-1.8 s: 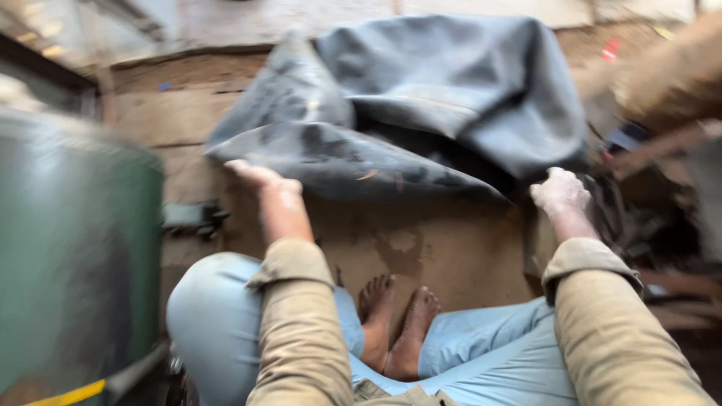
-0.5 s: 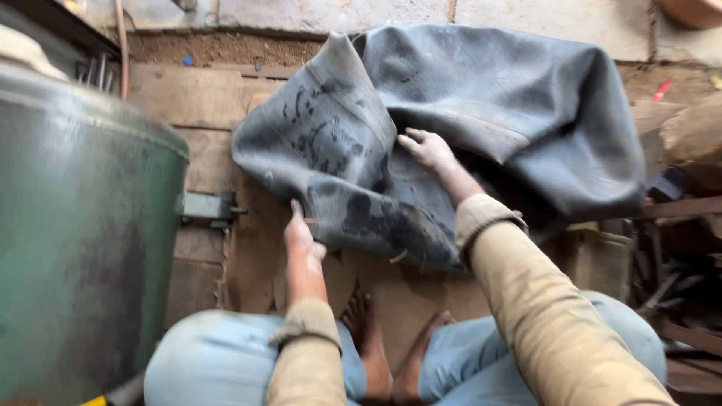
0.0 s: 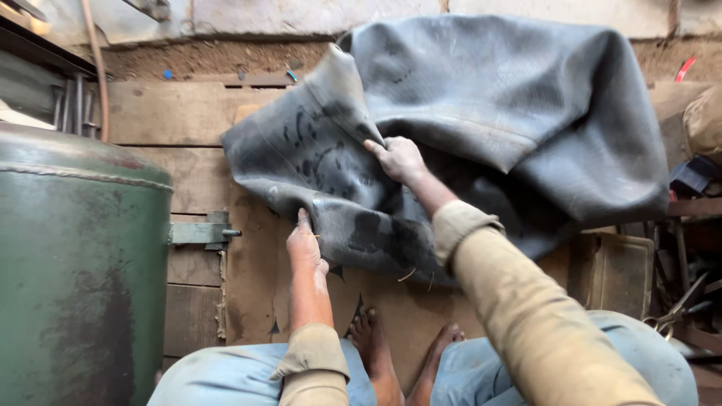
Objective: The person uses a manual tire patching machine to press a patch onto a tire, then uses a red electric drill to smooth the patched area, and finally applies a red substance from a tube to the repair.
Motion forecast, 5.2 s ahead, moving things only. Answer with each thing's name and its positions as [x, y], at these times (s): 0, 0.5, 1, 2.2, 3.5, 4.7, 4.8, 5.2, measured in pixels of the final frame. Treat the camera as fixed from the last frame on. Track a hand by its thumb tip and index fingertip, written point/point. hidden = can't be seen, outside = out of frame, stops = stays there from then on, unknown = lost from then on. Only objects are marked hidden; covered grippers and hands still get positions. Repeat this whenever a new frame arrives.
grey rubber inner tube: [440, 147] [447, 142] [428, 172] [459, 209] [482, 185] [481, 233] [483, 230] [488, 166]
left hand: [298, 207]/[317, 209] [307, 183]/[324, 179] [327, 207]/[348, 191] [343, 271]/[378, 249] [334, 264]/[354, 243] [359, 291]/[394, 261] [355, 288]/[392, 259] [391, 323]/[385, 322]
right hand: [364, 142]/[378, 151] [498, 21]/[517, 44] [480, 177]/[487, 164] [399, 316]/[403, 302] outside [701, 391]/outside outside outside

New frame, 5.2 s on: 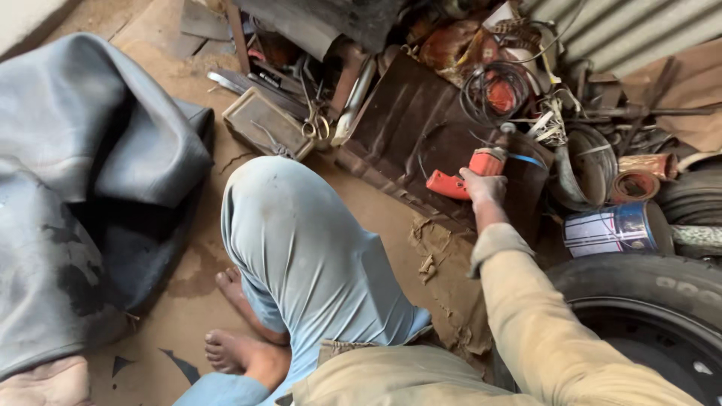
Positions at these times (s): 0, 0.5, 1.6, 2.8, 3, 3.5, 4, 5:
grey rubber inner tube: [85, 197] [35, 241] outside outside outside outside [14, 259] outside
red electric drill: [479, 169] [429, 93] [221, 110] [138, 140] [123, 145] [182, 160] [156, 169] [156, 169]
left hand: [207, 335]/[208, 341] [11, 347]/[38, 303] outside/[6, 315] outside/[31, 312] [34, 351]/[65, 311] [47, 355]/[70, 323] [67, 343]/[85, 311] [68, 342]/[85, 312]
right hand: [460, 169]/[497, 180] [413, 103]/[472, 74] [250, 125]/[253, 96] [175, 145]/[150, 106] [152, 154]/[132, 109] [200, 167]/[194, 144] [115, 261]/[104, 254] [76, 321]/[71, 314]

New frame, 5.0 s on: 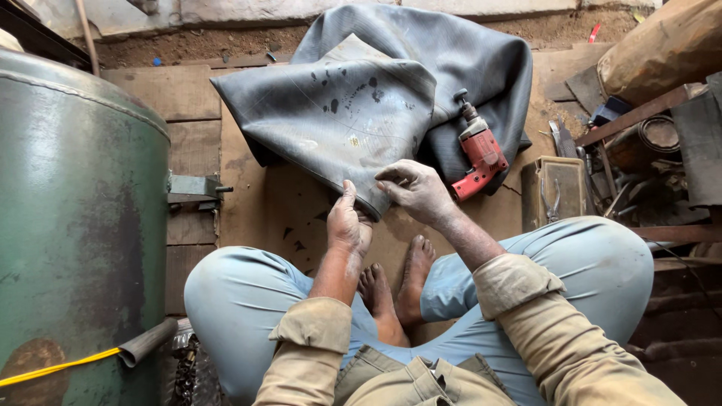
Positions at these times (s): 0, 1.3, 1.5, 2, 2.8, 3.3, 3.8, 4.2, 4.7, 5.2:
grey rubber inner tube: [378, 107] [376, 111] [374, 110] [370, 110] [364, 110] [358, 114] [364, 115] [366, 119] [355, 115] [355, 114]
red electric drill: [481, 150] [481, 150] [481, 150] [481, 150] [468, 156] [495, 113] [473, 181] [439, 233] [440, 230] [429, 238]
left hand: [345, 181]/[362, 174] [343, 183]/[361, 178] [342, 184]/[362, 179] [339, 183]/[354, 176] [333, 183]/[344, 177] [327, 183]/[340, 175] [335, 176]/[349, 167] [330, 182]/[343, 178] [317, 180]/[331, 174] [320, 179]/[337, 171]
right hand: [380, 185]/[379, 178] [383, 192]/[383, 178] [381, 189]/[382, 185] [415, 217]/[414, 220] [462, 177]/[461, 186] [494, 134]/[496, 132] [482, 222]/[462, 213] [469, 247]/[438, 251] [472, 244]/[442, 260] [465, 248]/[437, 265]

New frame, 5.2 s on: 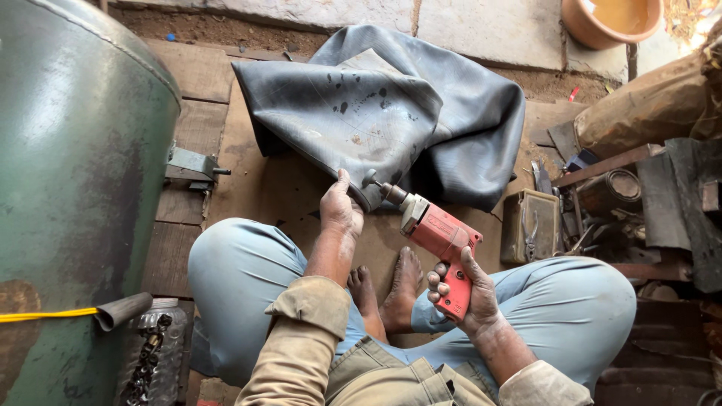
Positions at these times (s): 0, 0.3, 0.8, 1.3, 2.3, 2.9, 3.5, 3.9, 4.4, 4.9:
right hand: [472, 250]/[443, 264] [463, 242]/[437, 262] [461, 246]/[438, 265] [462, 252]/[439, 271] [455, 245]/[436, 265] [457, 242]/[436, 262] [456, 240]/[436, 258] [463, 242]/[441, 262] stops

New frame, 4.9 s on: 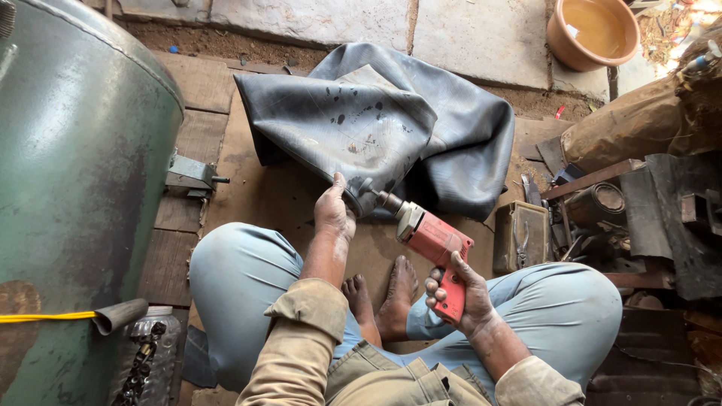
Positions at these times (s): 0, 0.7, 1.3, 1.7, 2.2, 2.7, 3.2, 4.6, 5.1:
red electric drill: [434, 241] [426, 237] [433, 250] [427, 244] [437, 244] [438, 235] [442, 239] [442, 227] [433, 225]
left hand: [337, 172]/[354, 173] [341, 173]/[355, 176] [338, 178]/[350, 177] [341, 179]/[353, 178] [343, 179]/[356, 178] [342, 170]/[356, 168] [341, 168]/[358, 167] [336, 186]/[343, 183] [337, 186]/[341, 185]
right hand: [460, 253]/[439, 270] [452, 248]/[434, 269] [457, 259]/[439, 280] [451, 254]/[432, 274] [461, 256]/[441, 276] [461, 249]/[441, 268] [466, 252]/[442, 269] [465, 234]/[447, 255] [456, 233]/[437, 252]

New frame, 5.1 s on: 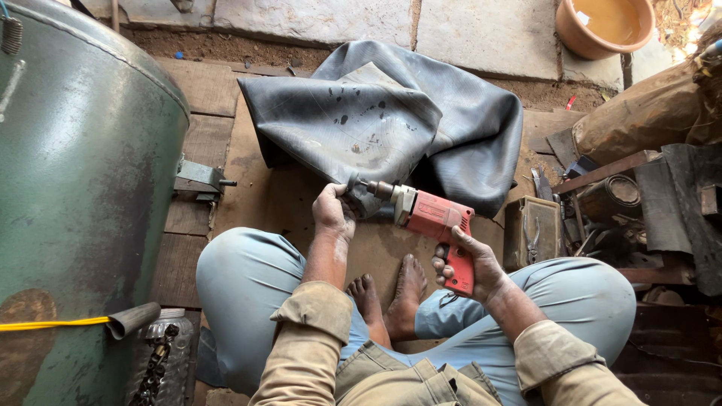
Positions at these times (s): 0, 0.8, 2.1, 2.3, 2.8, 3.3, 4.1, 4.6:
left hand: [341, 184]/[344, 183] [341, 187]/[345, 187] [342, 178]/[350, 173] [344, 177]/[345, 177] [338, 175]/[345, 174] [338, 176]/[345, 173] [338, 177]/[347, 171] [334, 169]/[346, 167]

